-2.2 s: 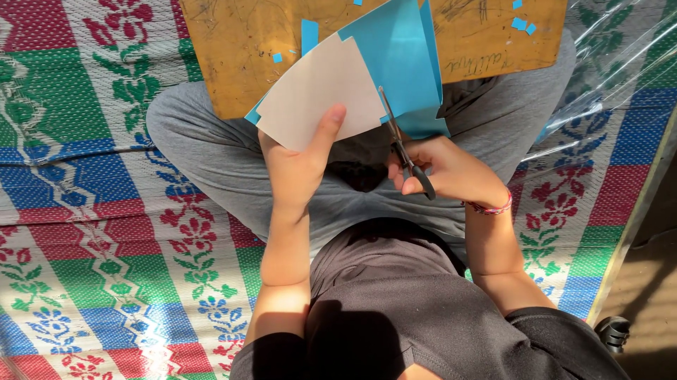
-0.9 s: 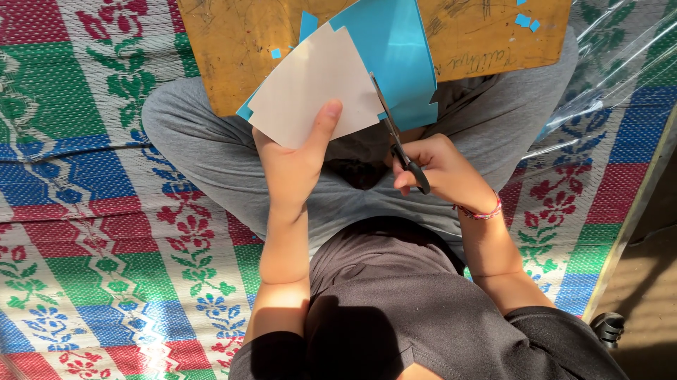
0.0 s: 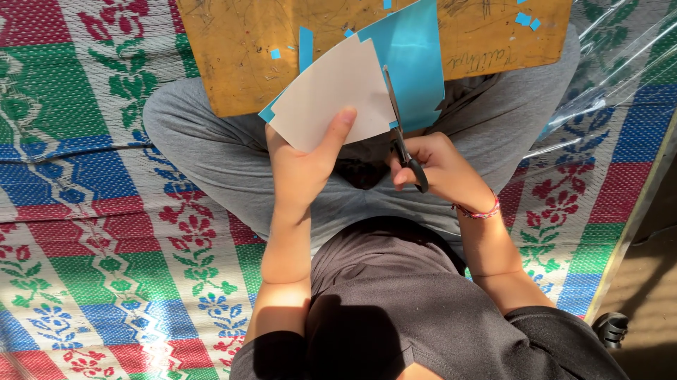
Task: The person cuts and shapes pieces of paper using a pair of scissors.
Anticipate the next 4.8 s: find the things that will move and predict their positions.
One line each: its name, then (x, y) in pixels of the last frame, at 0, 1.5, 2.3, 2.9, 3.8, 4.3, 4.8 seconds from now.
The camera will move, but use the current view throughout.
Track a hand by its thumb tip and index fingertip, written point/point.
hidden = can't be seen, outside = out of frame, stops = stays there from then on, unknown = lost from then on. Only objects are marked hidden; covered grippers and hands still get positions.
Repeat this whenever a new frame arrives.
black-handled scissors: (402, 146) (412, 126) (418, 85) (414, 28) (401, 137) stops
white notched card with blue backing: (332, 94) (354, 100) (356, 53) (321, 17) (316, 61) (321, 70) (320, 72)
large blue paper piece: (414, 63) (429, 64) (440, 27) (430, 19) stops
left hand: (356, 111)/(327, 85) (385, 114)/(349, 122) (375, 77)/(339, 58) (344, 32)/(325, 20) (350, 90)/(287, 46) (351, 96)/(303, 54) (348, 97)/(306, 59)
right hand: (383, 180)/(396, 179) (388, 160)/(402, 168) (387, 119)/(405, 130) (387, 54)/(404, 84) (385, 184)/(373, 146) (388, 187)/(375, 151) (387, 183)/(384, 160)

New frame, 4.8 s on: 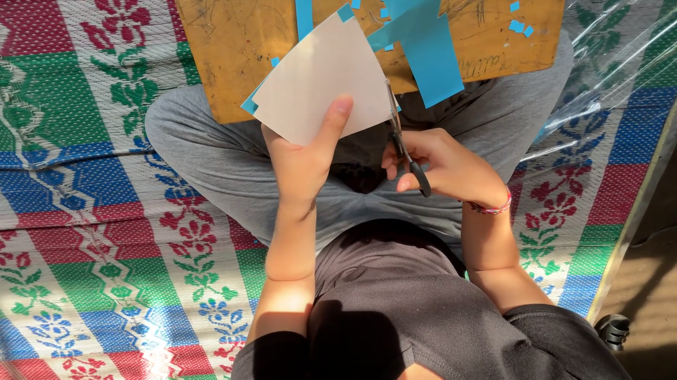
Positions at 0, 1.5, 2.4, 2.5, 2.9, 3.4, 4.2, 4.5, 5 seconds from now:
black-handled scissors: (402, 148) (425, 154) (426, 147) (426, 147) (429, 146) (430, 144) stops
white notched card with blue backing: (322, 81) (369, 90) (368, 85) stops
left hand: (348, 105)/(307, 69) (368, 106)/(357, 101) (367, 102)/(343, 104) (366, 102)/(344, 106) (368, 103)/(346, 107) (369, 102)/(349, 104) stops
right hand: (388, 189)/(385, 166) (427, 192)/(452, 180) (432, 184)/(463, 160) (431, 183)/(462, 160) (437, 183)/(466, 158) (437, 181)/(466, 153) (442, 177)/(462, 160) stops

